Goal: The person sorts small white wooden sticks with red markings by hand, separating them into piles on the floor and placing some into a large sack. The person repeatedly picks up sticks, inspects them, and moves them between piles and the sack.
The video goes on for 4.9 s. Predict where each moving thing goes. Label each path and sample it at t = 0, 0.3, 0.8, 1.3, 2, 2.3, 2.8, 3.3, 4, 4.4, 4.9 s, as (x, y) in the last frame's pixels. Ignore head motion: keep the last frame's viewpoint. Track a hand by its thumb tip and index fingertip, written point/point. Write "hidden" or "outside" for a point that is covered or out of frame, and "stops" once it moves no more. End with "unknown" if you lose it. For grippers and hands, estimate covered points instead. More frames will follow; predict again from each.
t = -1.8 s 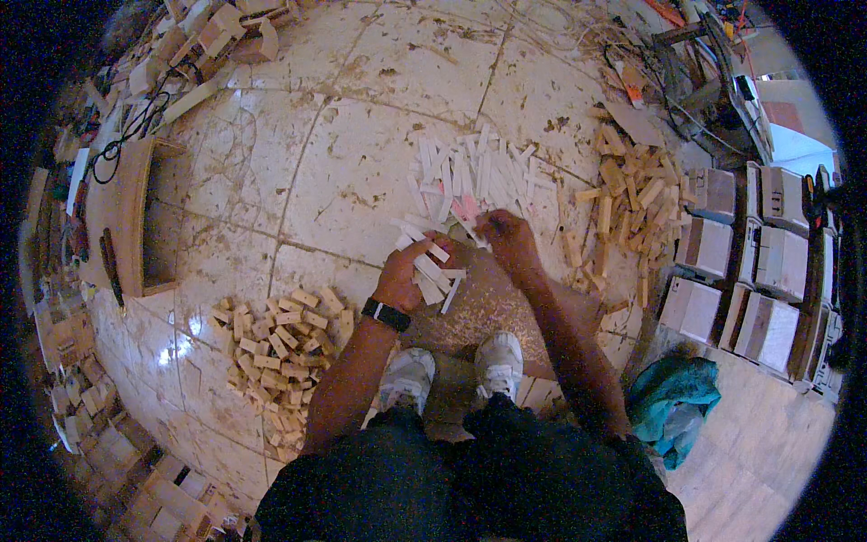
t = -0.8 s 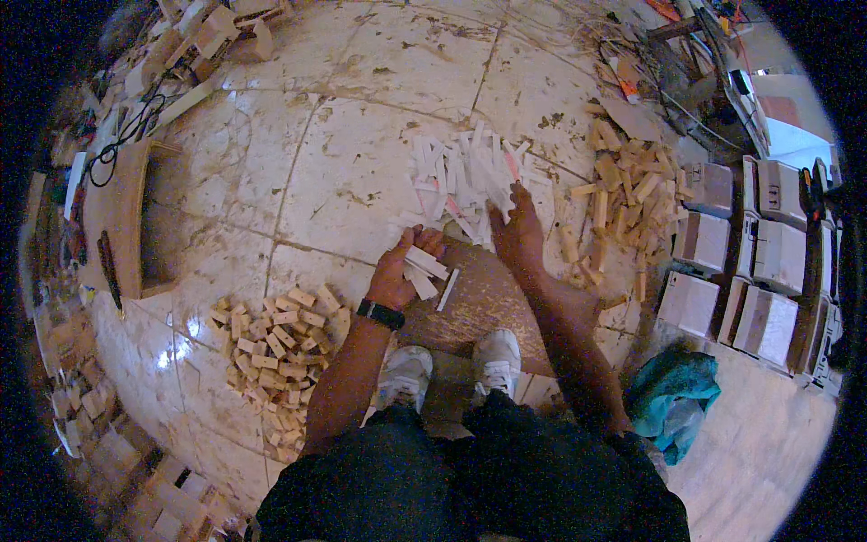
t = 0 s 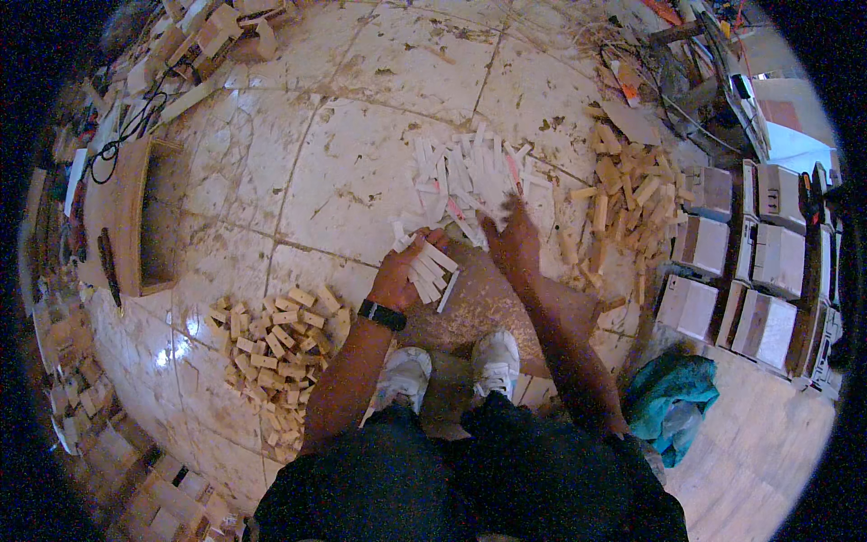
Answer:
bunch of white wooden sticks: (428, 270) (426, 272) (424, 273) (419, 272) (411, 262) (416, 262) (429, 273) hidden hidden hidden hidden
left hand: (422, 240)/(434, 233) (418, 237)/(432, 233) (412, 233)/(429, 227) (402, 229)/(428, 226) (392, 229)/(415, 220) (399, 227)/(422, 219) (417, 227)/(428, 216) (467, 266)/(469, 253) (459, 335)/(457, 295) (428, 309)/(420, 274) (421, 298)/(416, 266)
right hand: (476, 222)/(490, 215) (447, 264)/(449, 253) (482, 215)/(494, 201) (463, 236)/(471, 231) (461, 248)/(469, 251) (484, 214)/(487, 214) (450, 260)/(455, 253) (573, 321)/(584, 308) (599, 456)/(604, 451) (581, 438)/(585, 436) (583, 437)/(587, 436)

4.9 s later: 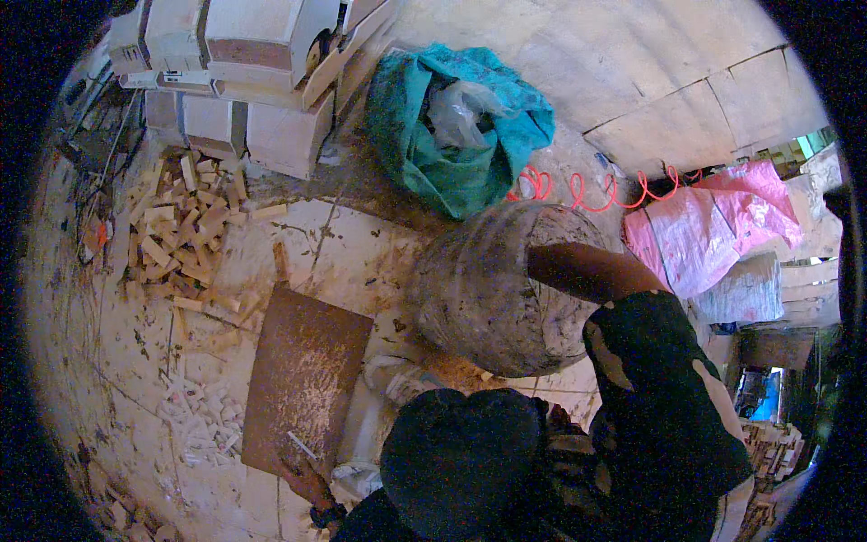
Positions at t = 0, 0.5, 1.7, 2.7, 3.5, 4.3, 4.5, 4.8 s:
bunch of white wooden sticks: hidden hidden (262, 441) (258, 461) (264, 465) (271, 461) stops
left hand: (299, 456)/(278, 454) (282, 454)/(262, 445) (237, 446)/(244, 432) (255, 453)/(253, 443) (247, 464)/(251, 454) (255, 460)/(254, 449) (252, 459)/(251, 451) (253, 466)/(252, 456)
right hand: (473, 262)/(475, 252) (485, 250)/(491, 240) (253, 429)/(276, 438) (261, 461)/(247, 454) (229, 424)/(223, 403) (257, 464)/(261, 453) (253, 441)/(258, 434) (232, 424)/(244, 418)

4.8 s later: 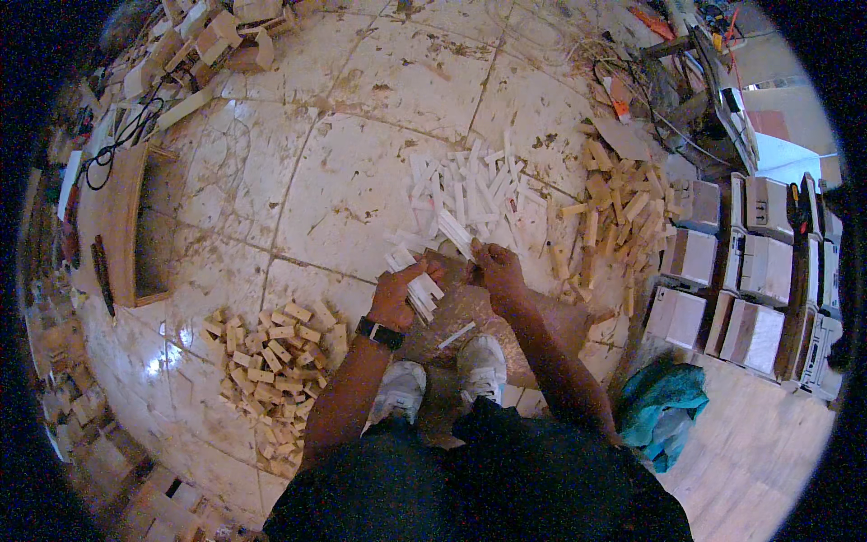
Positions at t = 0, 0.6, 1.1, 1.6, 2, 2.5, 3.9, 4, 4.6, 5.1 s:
right hand: (471, 245)/(469, 257) (483, 232)/(480, 249) (435, 286)/(434, 256) (453, 271)/(461, 262) (433, 287)/(426, 261) (455, 279)/(463, 260) (432, 293)/(428, 271) (431, 289)/(426, 266) (443, 270)/(449, 267) (446, 262)/(456, 254)

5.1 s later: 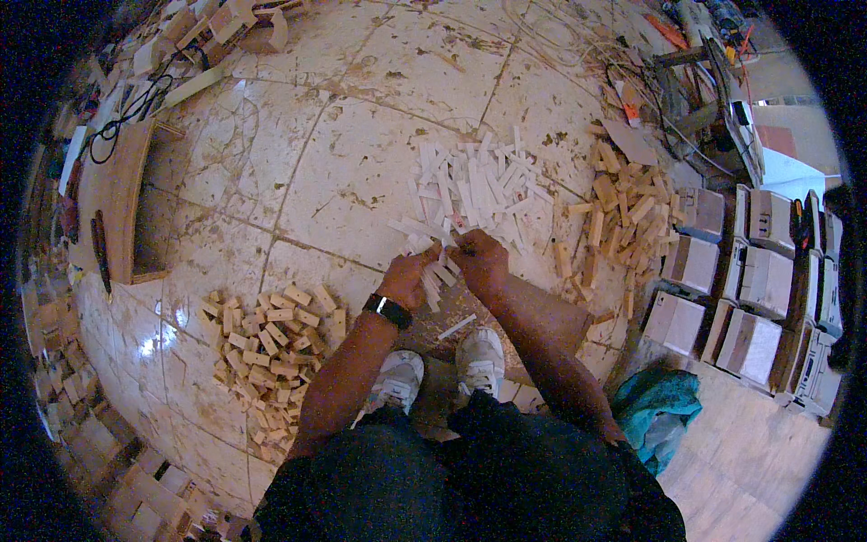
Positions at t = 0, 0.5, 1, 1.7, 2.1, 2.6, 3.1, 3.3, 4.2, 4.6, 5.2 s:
bunch of white wooden sticks: (432, 275) (428, 267) (420, 271) (423, 274) (421, 278) (419, 273) (415, 264) (409, 257) (417, 258) (433, 221) hidden
left hand: (439, 248)/(441, 247) (433, 243)/(439, 235) (411, 236)/(429, 234) (425, 251)/(437, 248) (417, 239)/(435, 238) (402, 233)/(422, 234) (389, 229)/(408, 236) (371, 225)/(394, 232) (421, 243)/(430, 236) (424, 204)/(435, 199) (363, 235)/(361, 216)
right hand: (451, 252)/(461, 245) (444, 257)/(451, 246) (483, 216)/(491, 214) (438, 268)/(434, 241) (439, 254)/(440, 251) (450, 248)/(446, 246) (433, 272)/(437, 278) (450, 268)/(446, 266) (440, 262)/(443, 256) (510, 252)/(526, 240) (642, 514)/(640, 513)

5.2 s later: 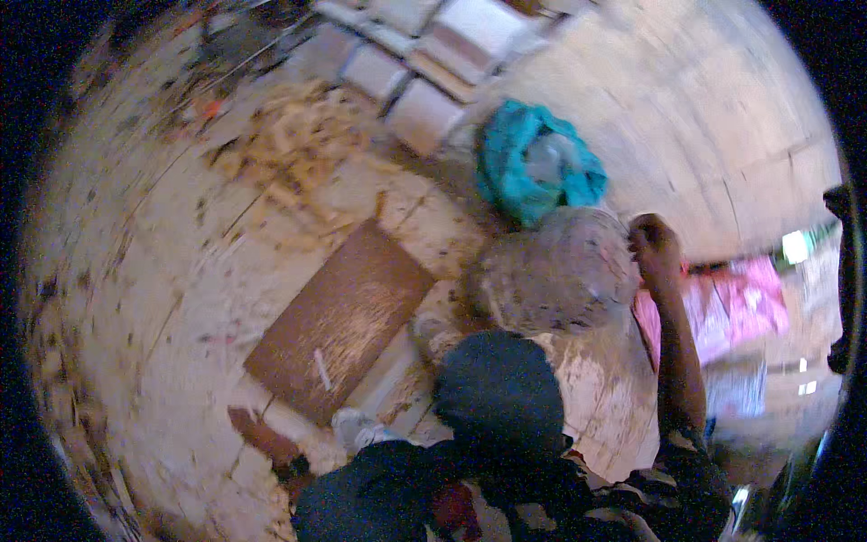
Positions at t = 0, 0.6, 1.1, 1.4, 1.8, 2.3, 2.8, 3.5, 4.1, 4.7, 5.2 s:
bunch of white wooden sticks: hidden hidden hidden hidden (574, 297) (616, 248) (499, 217) (339, 373) (320, 380) (317, 397) (313, 404)
flat white wooden stick: hidden hidden hidden hidden hidden (625, 226) (493, 180) (321, 365) (298, 379) (281, 353) (281, 353)
left hand: (241, 410)/(230, 403) (190, 359)/(186, 343) (196, 359)/(192, 341) (205, 361)/(199, 344) (237, 347)/(231, 333) (311, 295)/(310, 282) (427, 256)/(401, 191) (360, 400)/(349, 370) (344, 383)/(313, 378) (330, 392)/(322, 388) (311, 395)/(309, 391)
right hand: (626, 229)/(626, 229) (523, 309)/(527, 306) (520, 326)/(522, 322) (525, 311)/(526, 305) (555, 265)/(555, 258) (619, 244)/(616, 235) (511, 223)/(492, 208) (334, 376)/(341, 382) (314, 383)/(321, 395) (286, 344)/(299, 356) (228, 323)/(241, 320)

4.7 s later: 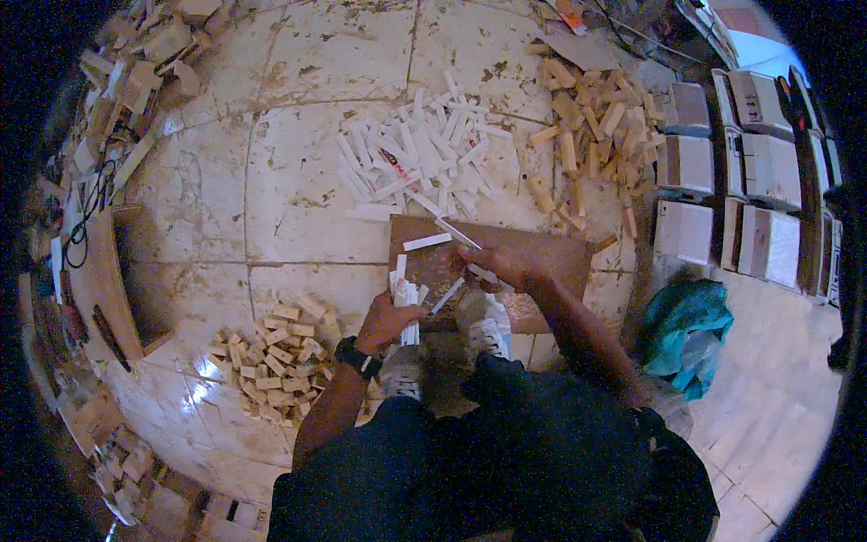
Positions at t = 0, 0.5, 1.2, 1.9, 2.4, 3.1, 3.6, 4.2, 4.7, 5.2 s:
bunch of white wooden sticks: (405, 301) (399, 304) (392, 301) (389, 289) (382, 273) (382, 279) (391, 276) (386, 268) (381, 263) (376, 252)
flat white wooden stick: (427, 241) (427, 241) (427, 241) (412, 228) (412, 248) (429, 151) hidden hidden hidden hidden
left hand: (423, 312)/(415, 298) (409, 299)/(407, 290) (397, 291)/(398, 289) (403, 292)/(399, 278) (406, 279)/(398, 260) (399, 269)/(394, 260) (409, 279)/(412, 261) (407, 287)/(399, 256) (391, 255)/(389, 251) (387, 249)/(385, 241)
right hand: (455, 252)/(446, 268) (430, 177)/(432, 182) (465, 140)/(456, 123) (429, 232)/(418, 211) (401, 262)/(406, 258) (417, 163)/(421, 166) (394, 237)/(400, 230) (405, 222)/(417, 197) (407, 252)/(409, 242) (408, 248)/(410, 222)

